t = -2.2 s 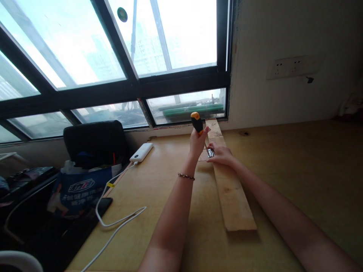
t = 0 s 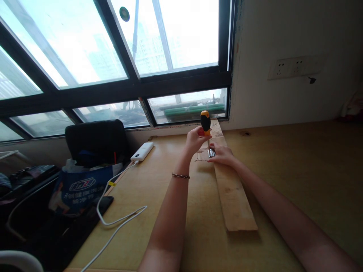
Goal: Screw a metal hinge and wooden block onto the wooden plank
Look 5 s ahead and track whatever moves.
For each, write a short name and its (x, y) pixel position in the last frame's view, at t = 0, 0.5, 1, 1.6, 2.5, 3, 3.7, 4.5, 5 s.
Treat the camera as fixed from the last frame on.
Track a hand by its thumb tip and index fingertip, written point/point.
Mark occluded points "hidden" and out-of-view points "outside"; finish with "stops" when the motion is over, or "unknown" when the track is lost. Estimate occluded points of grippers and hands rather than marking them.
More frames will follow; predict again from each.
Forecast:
yellow and black screwdriver: (207, 130) (204, 130) (203, 130) (209, 130) (204, 132) (203, 132) (207, 132) (204, 134) (210, 137)
left hand: (212, 137)/(209, 132) (213, 131)/(209, 133) (211, 134)/(204, 133) (215, 138)/(213, 133) (215, 132)/(208, 136) (215, 136)/(207, 135) (214, 138)/(211, 131) (206, 138)/(211, 133) (216, 146)/(218, 139)

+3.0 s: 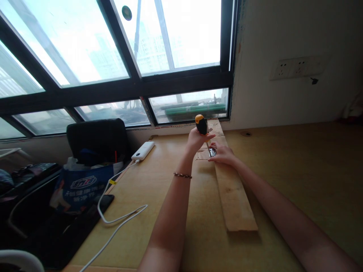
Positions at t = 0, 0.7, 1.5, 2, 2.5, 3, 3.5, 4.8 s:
yellow and black screwdriver: (204, 132) (208, 131) (205, 134) (212, 137) (200, 129) (197, 125) (191, 124) (202, 127)
left hand: (216, 135)/(208, 135) (216, 138)/(212, 130) (207, 138)/(212, 133) (217, 146)/(219, 139) (207, 127)/(204, 128) (204, 121)/(199, 120) (197, 120)/(192, 120) (210, 127)/(205, 127)
right hand: (209, 160)/(210, 145) (209, 160)/(211, 145) (208, 159)/(210, 145) (208, 159)/(211, 145) (208, 160)/(211, 145) (209, 160)/(210, 145) (209, 160)/(210, 145) (215, 155)/(216, 143)

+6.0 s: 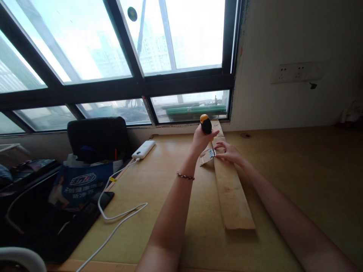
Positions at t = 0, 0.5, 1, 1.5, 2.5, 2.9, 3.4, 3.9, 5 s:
yellow and black screwdriver: (208, 131) (209, 132) (210, 134) (208, 133) (212, 142) (205, 136) (203, 133) (204, 134) (200, 127)
left hand: (219, 132)/(211, 130) (217, 136)/(209, 134) (217, 143)/(215, 134) (218, 139)/(214, 135) (221, 154)/(222, 149) (213, 144)/(211, 139) (208, 138)/(206, 131) (209, 139)/(208, 132) (207, 135)/(206, 131)

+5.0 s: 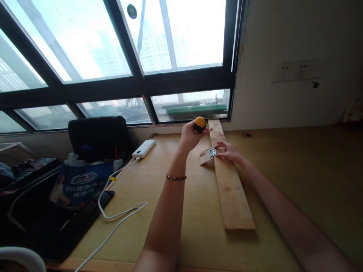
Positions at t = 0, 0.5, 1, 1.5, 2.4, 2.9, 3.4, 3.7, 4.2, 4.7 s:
yellow and black screwdriver: (200, 126) (216, 152) (223, 186) (261, 165) (261, 168) (260, 167) (265, 171) stops
small wooden block with metal hinge: (206, 156) (206, 156) (206, 156) (206, 156) (205, 153) (207, 150) (224, 151) (224, 151) (220, 149) (220, 149)
left hand: (207, 134)/(206, 130) (221, 155)/(229, 154) (229, 189)/(232, 180) (210, 172)/(209, 168) (210, 173)/(208, 161) (214, 169)/(215, 160) (220, 172)/(223, 165) (217, 170)/(221, 167) (217, 170)/(218, 164) (213, 149)/(212, 148)
right hand: (216, 155)/(216, 144) (220, 147)/(220, 144) (224, 197)/(220, 181) (260, 166)/(260, 165) (259, 170)/(263, 171) (259, 170)/(263, 171) (241, 172)/(242, 163) (242, 167)/(238, 158) (220, 152)/(215, 146) (221, 153)/(216, 146)

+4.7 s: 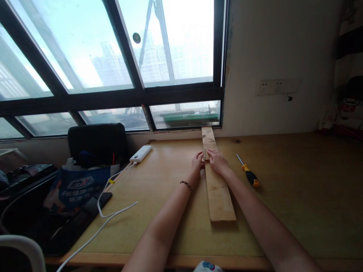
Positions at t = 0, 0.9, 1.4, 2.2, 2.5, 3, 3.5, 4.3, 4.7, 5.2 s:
small wooden block with metal hinge: (210, 154) (210, 155) (210, 156) (213, 155) (210, 153) (197, 155) (198, 160) stops
left hand: (204, 155)/(204, 153) (206, 155)/(206, 155) (202, 154)/(204, 155) (208, 168)/(211, 162) (209, 168)/(210, 161) (202, 164)/(203, 159) (199, 163)/(202, 163) (203, 167)/(204, 170) (206, 169)/(208, 175) (208, 170)/(208, 173)
right hand: (211, 158)/(207, 152) (212, 156)/(209, 151) (213, 157)/(214, 151) (225, 159)/(226, 152) (218, 159)/(220, 148) (225, 161)/(223, 153) (225, 163)/(224, 156) (225, 163)/(223, 157) (245, 172)/(247, 168) (247, 176)/(250, 175)

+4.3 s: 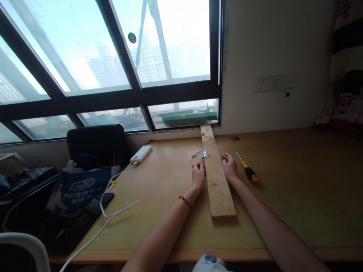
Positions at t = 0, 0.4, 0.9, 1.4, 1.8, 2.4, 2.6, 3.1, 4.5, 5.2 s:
long wooden plank: (215, 172) (215, 172) (215, 172) (216, 172) (223, 173) (281, 141) (286, 130) (278, 126) (274, 129) (274, 129)
small wooden block with metal hinge: (198, 157) (198, 157) (198, 157) (198, 157) (201, 158) (249, 131) (258, 124) stops
left hand: (203, 164)/(204, 167) (206, 166)/(208, 172) (208, 167)/(208, 170) (210, 171)/(208, 168) (215, 171)/(213, 167) (276, 153)/(272, 145) (281, 143)/(278, 136) (276, 139)/(273, 135) (220, 161)/(219, 156) (216, 158)/(215, 154)
right hand: (224, 160)/(223, 154) (244, 168)/(246, 164) (247, 171)/(250, 170) (221, 180)/(221, 174) (227, 184)/(228, 173) (290, 165)/(287, 156) (292, 154)/(291, 147) (285, 148)/(284, 142) (211, 162)/(209, 156) (211, 162)/(204, 158)

